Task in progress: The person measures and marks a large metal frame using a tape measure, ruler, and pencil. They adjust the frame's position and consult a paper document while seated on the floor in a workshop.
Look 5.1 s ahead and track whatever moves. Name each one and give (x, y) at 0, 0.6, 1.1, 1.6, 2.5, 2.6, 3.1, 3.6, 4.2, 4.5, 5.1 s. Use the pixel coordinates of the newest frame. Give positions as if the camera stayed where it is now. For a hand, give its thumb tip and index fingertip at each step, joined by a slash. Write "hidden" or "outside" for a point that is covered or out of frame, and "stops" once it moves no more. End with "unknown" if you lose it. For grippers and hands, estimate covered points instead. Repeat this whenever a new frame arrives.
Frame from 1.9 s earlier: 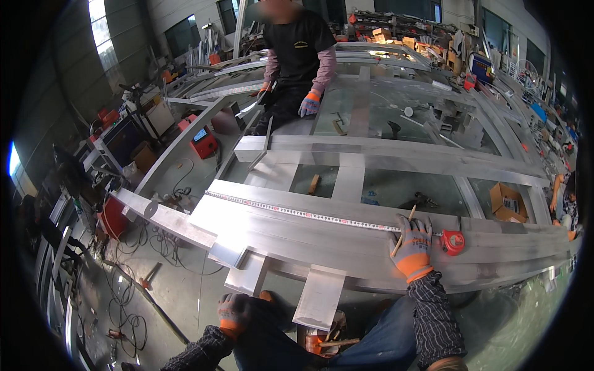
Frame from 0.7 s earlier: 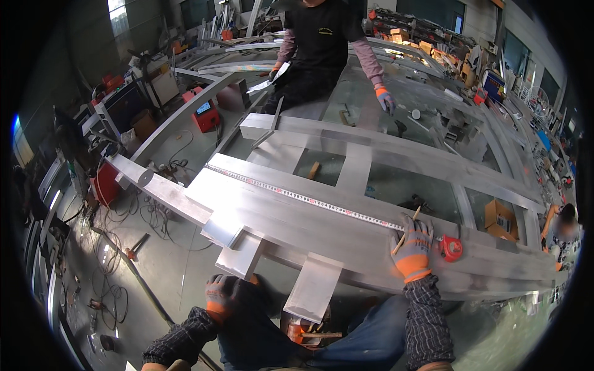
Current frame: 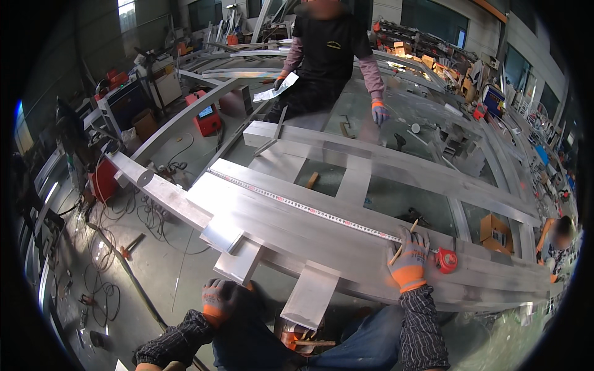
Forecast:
wooden pencil: (404, 242) (403, 242) (404, 242) (404, 241) (404, 242) (403, 242) (405, 242) (406, 244) (407, 242) (411, 243) (416, 243)
right hand: (390, 245)/(401, 228) (391, 245)/(402, 227) (391, 244)/(403, 227) (391, 244)/(402, 227) (391, 245)/(403, 228) (390, 245)/(402, 228) (392, 244)/(403, 227) (394, 246)/(404, 228) (394, 245)/(406, 228) (400, 246)/(409, 228) (404, 245)/(412, 228)

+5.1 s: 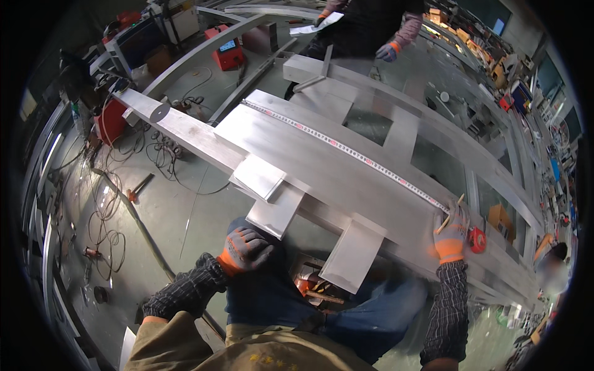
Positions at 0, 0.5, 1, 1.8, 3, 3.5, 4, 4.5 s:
red tape measure: (477, 240) (477, 240) (473, 236) (497, 260) (506, 269) (507, 267) (508, 270) (510, 272)
wooden pencil: (450, 214) (452, 215) (480, 239) (501, 262) (508, 269) (508, 267) (510, 271) (505, 276)
left hand: (270, 251)/(265, 246) (343, 182)/(348, 155) (355, 171)/(355, 148) (346, 168)/(349, 147) (341, 158)/(352, 141) (472, 231)/(471, 218) (469, 235)/(468, 228) (471, 236)/(470, 231)
right hand: (439, 214)/(450, 198) (439, 214)/(454, 198) (463, 243)/(478, 225) (494, 264)/(501, 252) (502, 269)/(510, 260) (501, 269)/(508, 259) (502, 272)/(511, 262) (503, 267)/(503, 259)

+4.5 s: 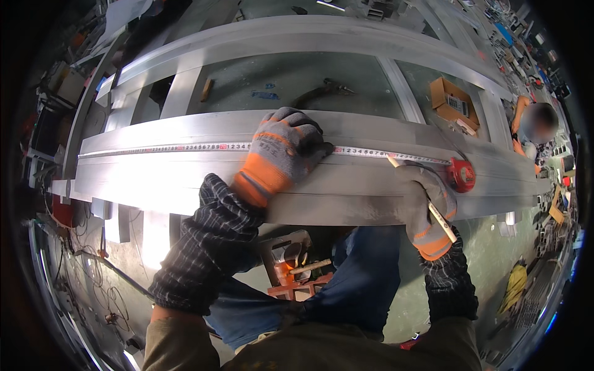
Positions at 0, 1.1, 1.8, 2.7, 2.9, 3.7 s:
wooden pencil: (424, 199) (405, 196) (413, 190) (414, 192) (412, 194) (404, 196)
left hand: (322, 148)/(315, 141) (323, 154)/(320, 141) (336, 150)/(328, 140) (338, 150)/(326, 139) (325, 152)/(312, 138) (317, 154)/(314, 146)
right hand: (412, 184)/(406, 168) (389, 182)/(385, 172) (395, 174)/(392, 173) (397, 176)/(394, 170) (395, 180)/(393, 165) (379, 181)/(383, 171)

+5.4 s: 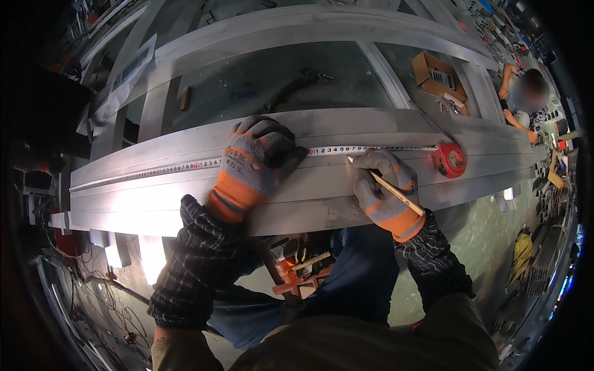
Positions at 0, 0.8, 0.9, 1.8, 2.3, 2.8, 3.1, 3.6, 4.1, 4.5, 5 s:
wooden pencil: (386, 185) (386, 185) (386, 185) (394, 186) (394, 182) (385, 182) (383, 181) (384, 180) (384, 179) (383, 180) (374, 180)

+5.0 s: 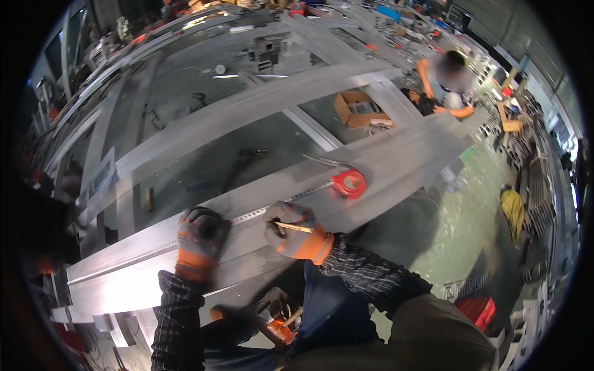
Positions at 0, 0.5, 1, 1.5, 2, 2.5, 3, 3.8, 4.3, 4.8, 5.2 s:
red tape measure: (349, 184) (343, 184) (346, 177) (359, 159) (343, 230) (325, 240) (357, 158) (362, 172) stops
wooden pencil: (291, 226) (351, 195) (353, 183) (363, 165) (363, 203) (348, 226) (361, 170) (306, 208) (296, 216) (295, 216) (295, 207)
steel L-shaped square ruler: hidden hidden hidden (70, 218) (70, 218) (70, 218) (70, 218) (70, 218) (81, 214) (69, 205) (33, 222)
left hand: (227, 224)/(220, 225) (225, 222)/(218, 222) (233, 219)/(224, 213) (222, 245)/(228, 232) (148, 240)/(156, 230) (210, 246)/(217, 232) (211, 318)/(205, 299) (85, 238)/(74, 238) (82, 231)/(81, 225) (58, 221)/(56, 220) unknown
right hand: (273, 228)/(269, 220) (334, 192)/(335, 169) (342, 189)/(338, 164) (359, 167)/(349, 151) (357, 206)/(349, 186) (332, 228)/(331, 207) (352, 165)/(352, 142) (290, 204)/(287, 184) (286, 216)/(282, 195) (289, 219)/(278, 196) (287, 209)/(277, 184)

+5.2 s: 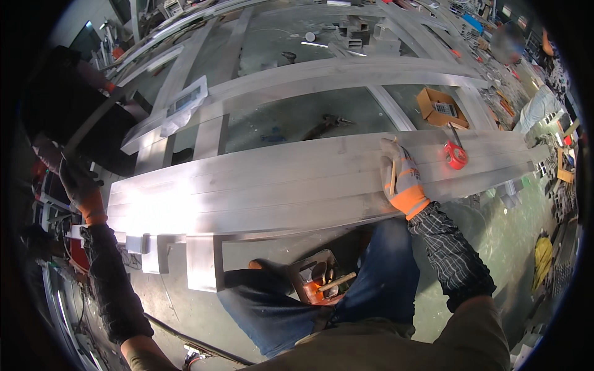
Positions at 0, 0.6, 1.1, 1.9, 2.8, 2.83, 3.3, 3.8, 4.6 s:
steel L-shaped square ruler: (91, 125) (306, 192) (355, 189) (365, 183) (362, 189) stops
left hand: (75, 163)/(71, 154) (270, 122)/(271, 118) (333, 129)/(328, 121) (348, 137)/(340, 125) (341, 137)/(335, 123) stops
right hand: (386, 170)/(385, 144) (390, 167)/(394, 140) (394, 172)/(394, 144) (400, 170)/(398, 147) (395, 174)/(399, 145) (395, 174)/(399, 143) (394, 177)/(397, 143) (395, 171)/(399, 141) (385, 155)/(384, 147)

